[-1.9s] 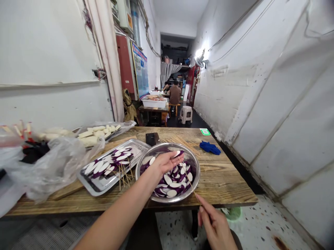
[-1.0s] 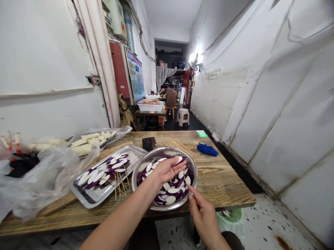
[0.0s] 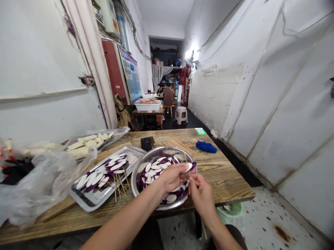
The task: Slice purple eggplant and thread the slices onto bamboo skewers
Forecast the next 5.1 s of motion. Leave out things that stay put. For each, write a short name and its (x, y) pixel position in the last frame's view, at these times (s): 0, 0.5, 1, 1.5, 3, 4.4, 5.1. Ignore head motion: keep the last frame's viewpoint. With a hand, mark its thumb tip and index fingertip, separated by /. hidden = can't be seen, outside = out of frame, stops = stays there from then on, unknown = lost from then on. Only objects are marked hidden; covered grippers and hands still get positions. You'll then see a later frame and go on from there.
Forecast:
bamboo skewer: (195, 194) (210, 190) (207, 197) (208, 203) (192, 194) (209, 194) (192, 196)
purple eggplant slice: (189, 167) (203, 168) (198, 175) (199, 179) (186, 186) (202, 173) (186, 188)
purple eggplant slice: hidden hidden hidden hidden (176, 162) (201, 164) (183, 177)
left hand: (189, 166)/(189, 165) (186, 174)/(184, 173) (187, 175)/(187, 174) (185, 182)/(188, 174) (176, 162)/(176, 160) (185, 178)/(185, 178) (174, 162)/(173, 161)
right hand: (191, 178)/(187, 177) (207, 181)/(204, 176) (203, 188)/(199, 184) (204, 191)/(200, 189) (193, 199)/(188, 193) (207, 188)/(203, 182) (194, 201)/(188, 195)

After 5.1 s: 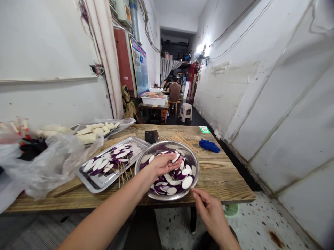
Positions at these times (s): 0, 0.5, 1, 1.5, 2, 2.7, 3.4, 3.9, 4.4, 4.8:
bamboo skewer: (193, 191) (193, 190) (194, 191) (194, 191) (194, 192) (192, 188) (201, 187) (205, 187) (192, 189) (190, 190)
purple eggplant slice: (187, 182) (188, 181) (189, 181) (188, 182) (189, 183) (187, 178) (197, 170) (199, 175) (186, 180) (185, 182)
purple eggplant slice: (185, 172) (187, 171) (187, 171) (187, 171) (187, 171) (187, 168) (197, 161) (198, 164) (185, 169) (183, 171)
purple eggplant slice: (176, 158) (177, 159) (177, 158) (177, 161) (179, 164) (179, 161) (191, 156) (193, 161) (179, 167) (177, 168)
left hand: (177, 157)/(177, 155) (178, 157)/(178, 157) (178, 157)/(178, 156) (180, 159)/(180, 158) (183, 163)/(182, 162) (181, 158)/(180, 158) (171, 151)/(170, 150) (176, 157)/(176, 158) (177, 154)/(177, 154) (176, 155)/(176, 154)
right hand: (195, 196)/(189, 190) (196, 196)/(190, 190) (196, 195)/(191, 190) (196, 195)/(190, 190) (195, 195)/(190, 190) (193, 193)/(188, 186) (201, 185)/(198, 181) (205, 189)/(201, 188) (194, 193)/(189, 190) (192, 194)/(187, 191)

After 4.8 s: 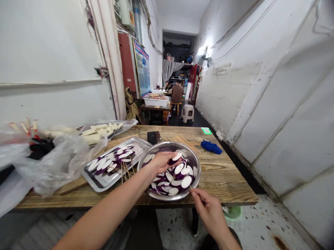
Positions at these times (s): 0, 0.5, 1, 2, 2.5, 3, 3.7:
bamboo skewer: (192, 190) (192, 190) (193, 188) (192, 182) (191, 185) (190, 187) (188, 190)
purple eggplant slice: (186, 182) (187, 182) (188, 179) (187, 173) (187, 176) (187, 180) (185, 183)
purple eggplant slice: (185, 172) (185, 172) (187, 169) (189, 162) (187, 163) (188, 171) (186, 172)
purple eggplant slice: (179, 169) (179, 169) (181, 166) (183, 158) (181, 159) (183, 164) (180, 169)
purple eggplant slice: (177, 156) (179, 158) (181, 157) (185, 151) (183, 151) (182, 155) (180, 157)
left hand: (178, 155)/(178, 155) (180, 158)/(180, 156) (180, 153)/(181, 155) (191, 169)/(186, 169) (187, 162)/(184, 162) (184, 160)/(183, 161) (176, 157)/(177, 159)
right hand: (194, 194)/(189, 192) (195, 194)/(189, 191) (195, 193)/(190, 190) (193, 186)/(189, 189) (192, 185)/(189, 191) (191, 190)/(189, 194) (189, 193)/(187, 195)

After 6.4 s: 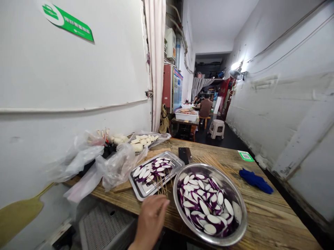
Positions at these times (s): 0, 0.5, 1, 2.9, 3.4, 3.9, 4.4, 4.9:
bamboo skewer: hidden hidden hidden (234, 182) (232, 187) (230, 192) (245, 234) (240, 229)
left hand: (168, 205)/(169, 202) (196, 208)/(192, 215) (199, 196)/(197, 202) (201, 210)/(196, 210) unknown

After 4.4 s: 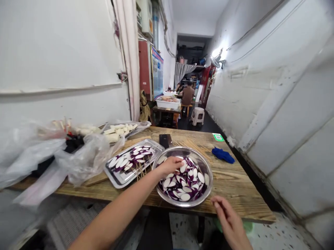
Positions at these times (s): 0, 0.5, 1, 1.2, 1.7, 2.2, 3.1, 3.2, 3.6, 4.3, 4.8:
bamboo skewer: (209, 196) (206, 193) (207, 193) (204, 192) (202, 192) (202, 193) (203, 191) (202, 190) (212, 182) (204, 197) (203, 197)
purple eggplant slice: (180, 159) (183, 161) (185, 160) (186, 159) (187, 160) (189, 161) (192, 163) (193, 164) (208, 168) (201, 186) (200, 186)
left hand: (185, 164)/(186, 166) (186, 158)/(185, 158) (186, 161)/(186, 157) (186, 159)/(184, 158) (186, 160)/(184, 158) (187, 160)/(185, 158) (191, 164)/(189, 162) (193, 166)/(191, 164) (196, 172)/(196, 170) (187, 160)/(185, 159) (187, 162)/(186, 160)
right hand: (217, 205)/(213, 198) (217, 208)/(209, 198) (215, 209)/(207, 194) (212, 211)/(205, 195) (210, 210)/(203, 194) (210, 210)/(203, 196) (210, 207)/(203, 194) (209, 204)/(202, 191) (214, 191)/(209, 180) (212, 214)/(205, 200) (210, 214)/(203, 199)

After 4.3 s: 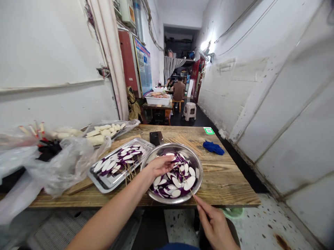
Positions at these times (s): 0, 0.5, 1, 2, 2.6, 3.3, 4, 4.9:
bamboo skewer: (193, 194) (191, 193) (190, 192) (208, 182) (201, 189) (193, 194) stops
purple eggplant slice: (189, 183) (188, 182) (188, 182) (205, 168) (196, 176) (189, 182) stops
purple eggplant slice: (173, 159) (176, 160) (179, 162) (201, 161) (191, 171) (182, 176) stops
right hand: (200, 210)/(193, 197) (198, 209)/(191, 196) (197, 207)/(190, 194) (211, 194)/(209, 181) (205, 203)/(199, 191) (199, 208)/(192, 195) stops

